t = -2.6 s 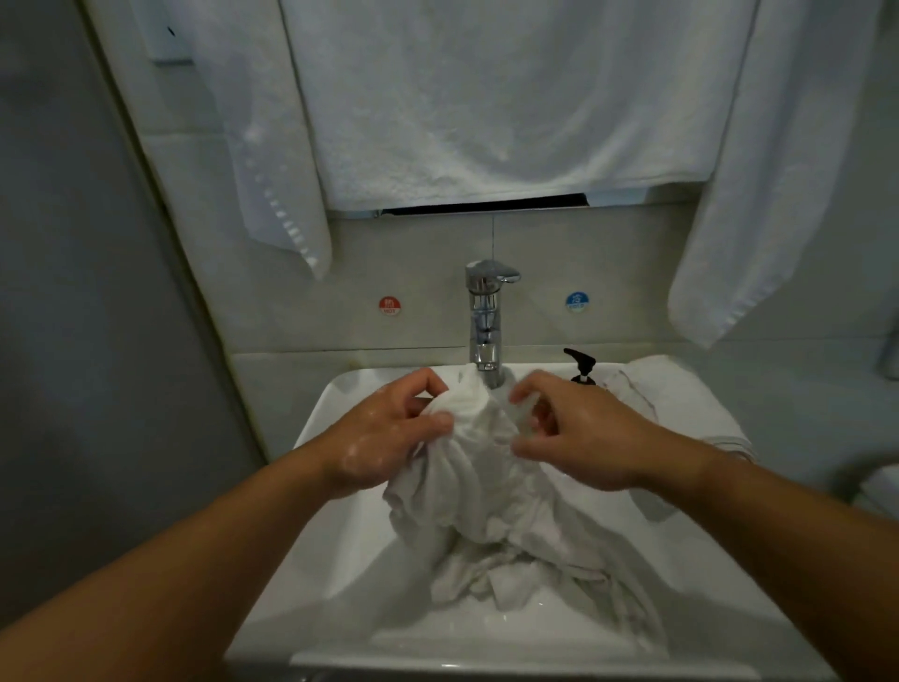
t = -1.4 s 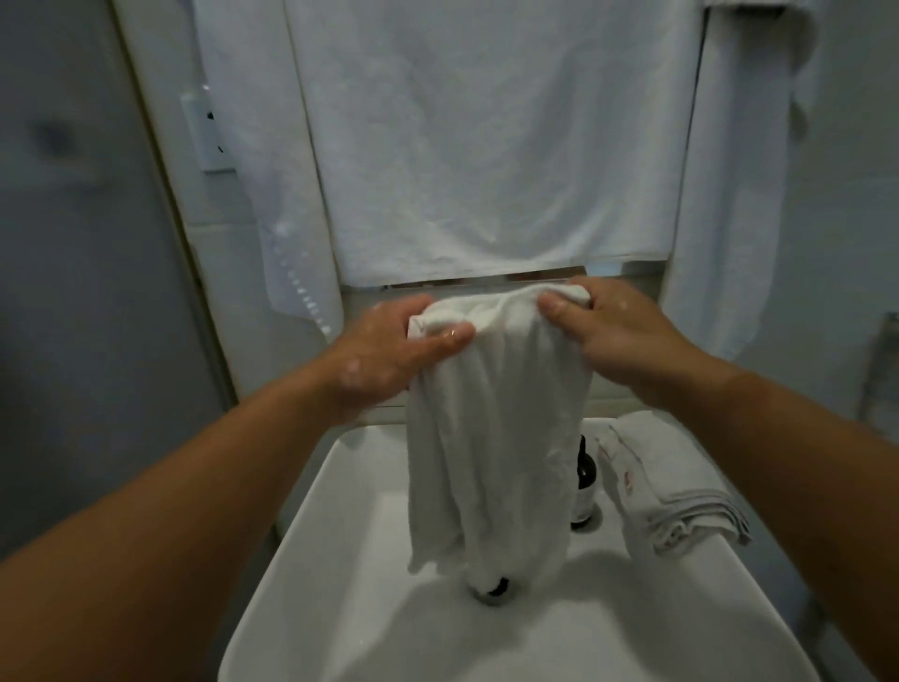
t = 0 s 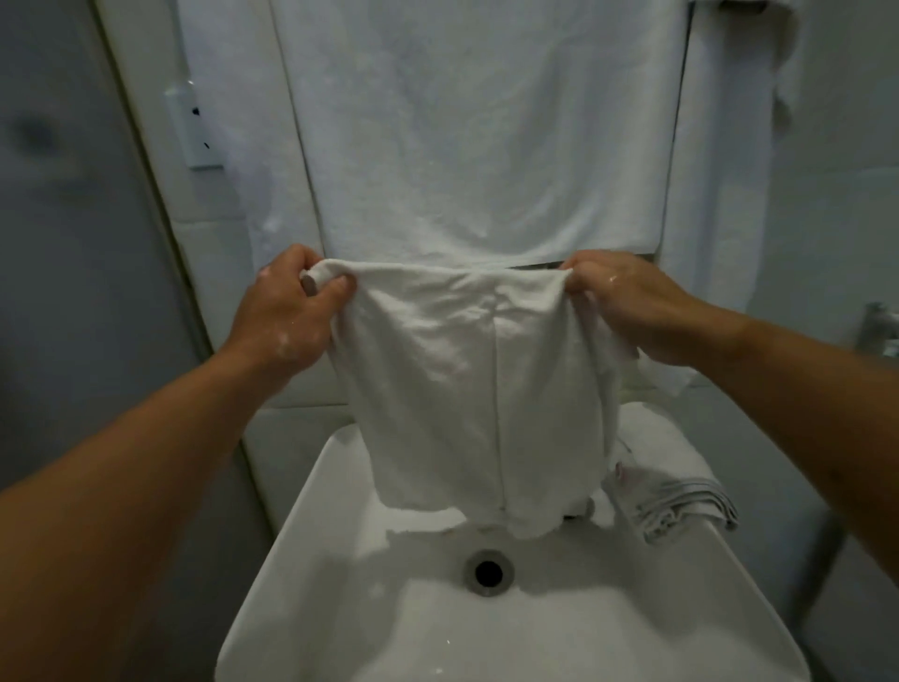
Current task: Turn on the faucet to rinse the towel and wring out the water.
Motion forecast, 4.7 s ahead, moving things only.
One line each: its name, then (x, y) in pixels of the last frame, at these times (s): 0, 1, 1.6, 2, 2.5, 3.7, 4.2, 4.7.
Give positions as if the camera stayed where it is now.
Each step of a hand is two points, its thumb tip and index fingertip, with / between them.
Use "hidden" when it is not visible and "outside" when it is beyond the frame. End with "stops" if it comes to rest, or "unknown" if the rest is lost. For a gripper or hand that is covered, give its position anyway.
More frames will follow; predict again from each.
wet white cloth: (480, 391) (494, 466) (499, 503) (514, 510) (517, 478) (523, 519) (541, 532) (533, 541)
left hand: (349, 272)/(331, 283) (369, 386)/(348, 375) (474, 370)/(469, 383) (466, 405)/(464, 399) (470, 368)/(463, 401) (544, 517)/(547, 462) (548, 529)/(554, 490) (529, 541)/(536, 496)
right hand: (563, 274)/(556, 294) (609, 385)/(604, 372) (488, 362)/(486, 368) (503, 404)/(498, 391) (527, 368)/(515, 357) (567, 502)/(553, 447) (552, 457)/(540, 479) (554, 550)/(536, 500)

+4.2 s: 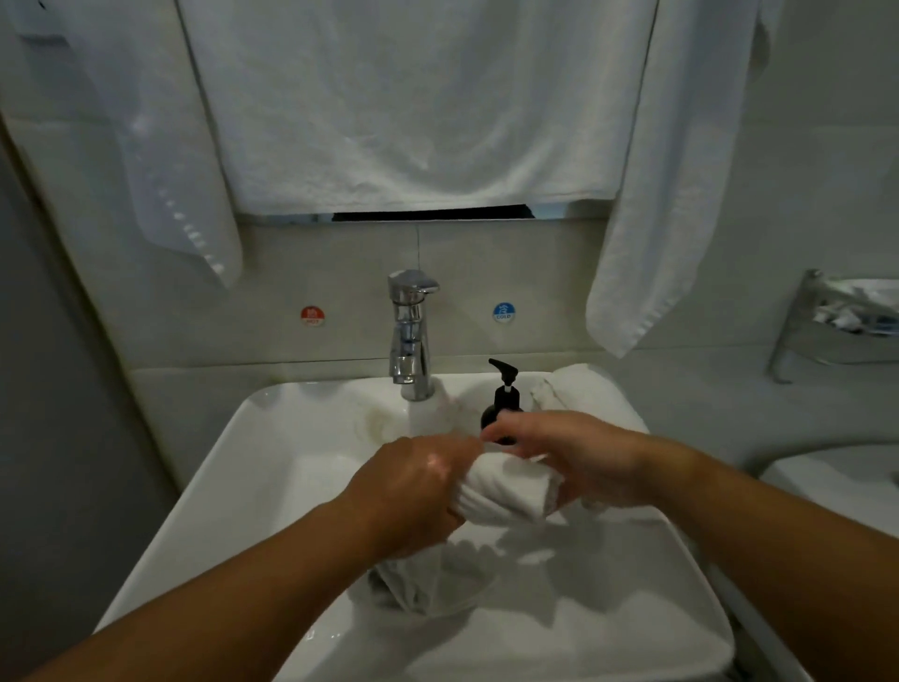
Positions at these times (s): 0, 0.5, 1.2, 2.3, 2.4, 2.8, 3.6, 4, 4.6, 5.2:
wet white cloth: (475, 503) (467, 510) (465, 511) (479, 529) (480, 530) (484, 527) (503, 500) (511, 507) (519, 492) (523, 492)
left hand: (483, 499)/(492, 457) (463, 511)/(473, 463) (488, 514)/(486, 469) (502, 508)/(500, 479) (506, 510)/(503, 485) (524, 510)/(516, 477) (532, 548)/(512, 475) (536, 543)/(521, 517) (530, 520)/(536, 476) (536, 523)/(525, 477)
right hand: (489, 423)/(477, 446) (489, 520)/(473, 467) (484, 519)/(484, 462) (516, 501)/(514, 470) (518, 495)/(518, 466) (511, 484)/(512, 452) (547, 525)/(529, 497) (540, 494)/(534, 481) (551, 519)/(546, 467) (538, 505)/(532, 461)

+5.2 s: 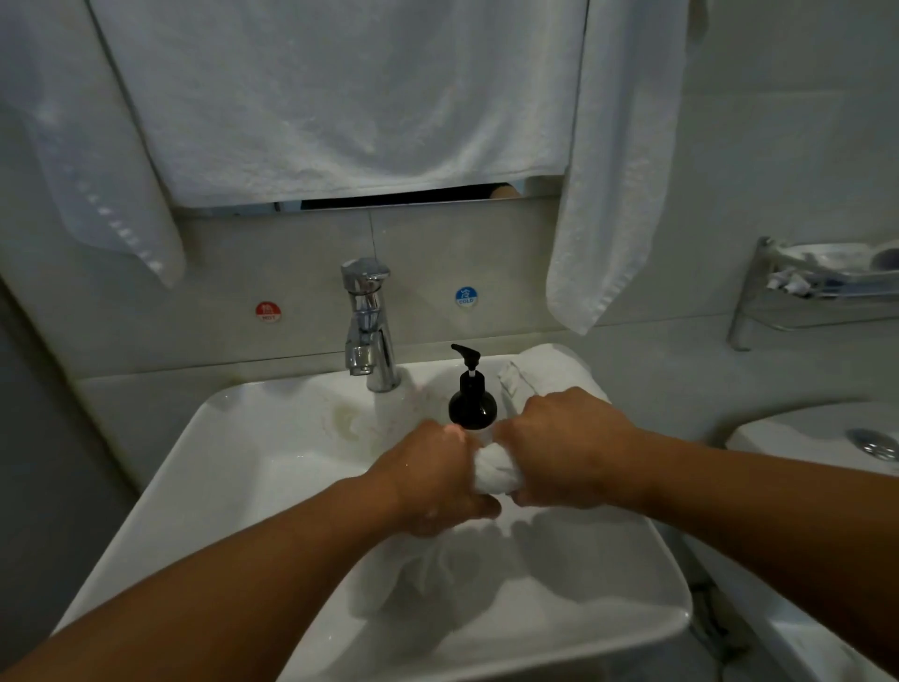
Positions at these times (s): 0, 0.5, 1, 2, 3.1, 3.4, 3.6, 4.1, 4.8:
wet white cloth: (489, 475) (479, 479) (485, 478) (488, 469) (489, 467) (489, 468) (508, 469) (491, 504) (493, 509)
left hand: (502, 505)/(492, 460) (502, 505)/(491, 483) (512, 509)/(508, 492) (491, 479)/(501, 445) (528, 497)/(511, 479) (486, 497)/(487, 465) (507, 485)/(504, 445) (488, 527)/(486, 506) (493, 546)/(491, 519)
right hand: (503, 486)/(497, 444) (512, 478)/(506, 447) (503, 459)/(503, 437) (514, 515)/(514, 464) (512, 455)/(509, 437) (515, 496)/(493, 431) (514, 512)/(517, 473) (498, 497)/(494, 478) (501, 525)/(507, 501)

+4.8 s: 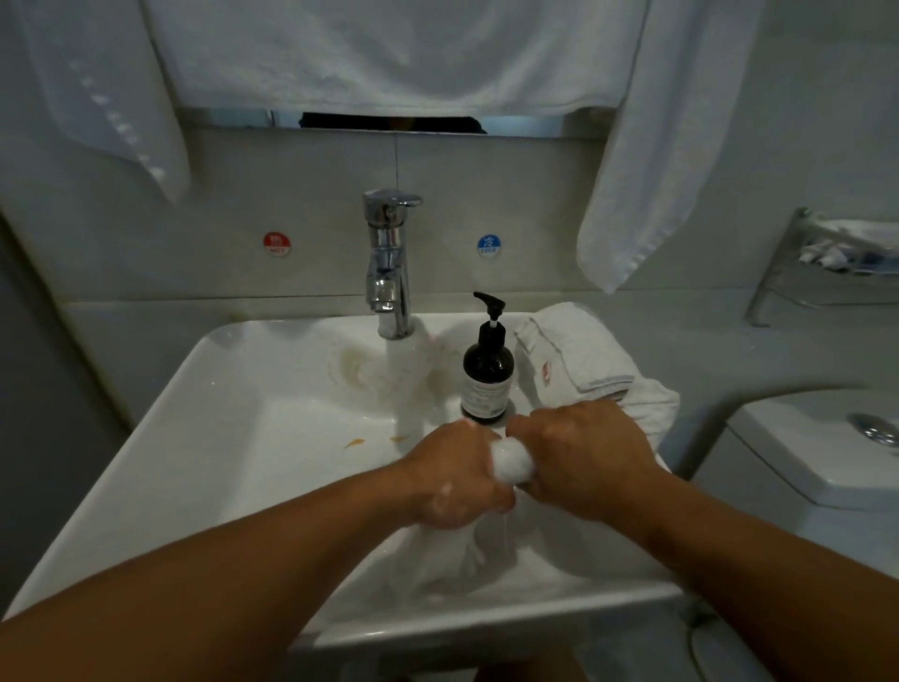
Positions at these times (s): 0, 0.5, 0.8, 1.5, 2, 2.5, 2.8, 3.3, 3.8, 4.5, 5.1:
wet white cloth: (510, 461) (504, 441) (503, 441) (504, 462) (510, 460) (525, 443) (514, 450) (512, 462) (515, 462) (503, 443) (504, 464)
left hand: (509, 497)/(507, 471) (483, 464)/(490, 423) (492, 450)/(492, 413) (495, 498)/(494, 471) (503, 500)/(497, 483) (497, 470)/(508, 435) (504, 457)/(514, 414) (498, 484)/(498, 457) (518, 499)/(513, 447) (495, 448)/(496, 413) (494, 489)/(496, 453)
right hand: (516, 478)/(525, 454) (508, 474)/(508, 428) (519, 490)/(519, 469) (517, 475)/(521, 448) (519, 464)/(525, 444) (526, 476)/(530, 431) (524, 498)/(513, 457) (513, 459)/(505, 436) (534, 476)/(526, 447) (514, 484)/(507, 451) (499, 456)/(494, 433)

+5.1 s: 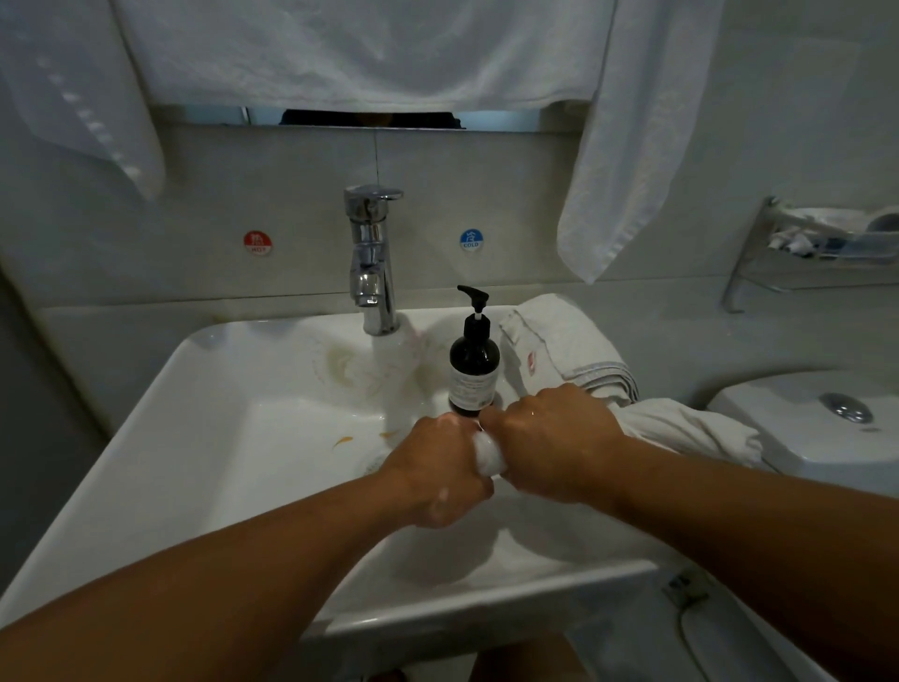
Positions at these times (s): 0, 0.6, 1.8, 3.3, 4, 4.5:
wet white cloth: (493, 453) (492, 438) (492, 449) (492, 450) (510, 416) (430, 346)
left hand: (485, 478)/(485, 443) (498, 471)/(488, 422) (491, 478)/(496, 460) (493, 486)/(495, 465) (462, 448)/(459, 417) (336, 394)/(320, 376)
right hand: (488, 445)/(482, 423) (497, 451)/(492, 416) (491, 445)/(484, 427) (487, 449)/(480, 428) (522, 424)/(509, 386) (468, 356)/(478, 311)

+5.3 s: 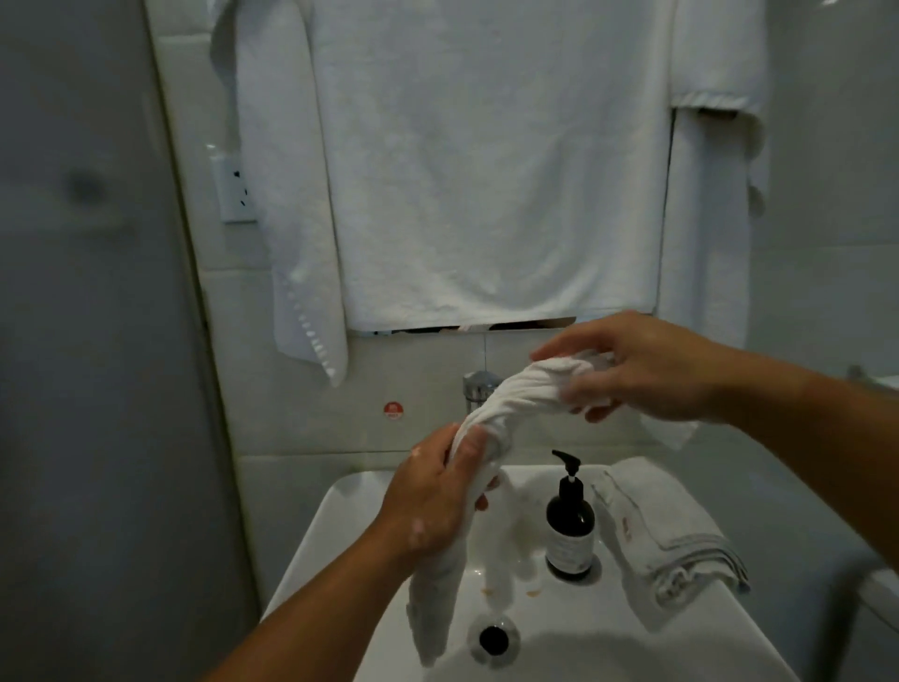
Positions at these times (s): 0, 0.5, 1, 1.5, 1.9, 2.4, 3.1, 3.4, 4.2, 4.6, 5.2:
wet white cloth: (485, 429) (495, 423) (475, 463) (490, 427) (500, 444) (491, 461) (482, 446) (489, 494) (517, 566) (493, 540) (502, 528)
left hand: (485, 424)/(492, 438) (558, 411)/(514, 353) (502, 371)/(478, 380) (438, 318)/(453, 323) (530, 366)/(436, 318) (341, 362)/(356, 394) (374, 347)/(400, 360) (392, 413)/(408, 425) (407, 462)/(410, 448) (359, 416)/(365, 428) (348, 435)/(360, 433)
right hand: (558, 392)/(533, 364) (496, 350)/(500, 338) (541, 369)/(521, 368) (521, 374)/(526, 359) (527, 331)/(514, 332) (620, 363)/(619, 382) (590, 305)/(573, 340) (554, 416)/(550, 425) (592, 472)/(585, 460) (625, 464)/(609, 444) (627, 403)/(626, 421)

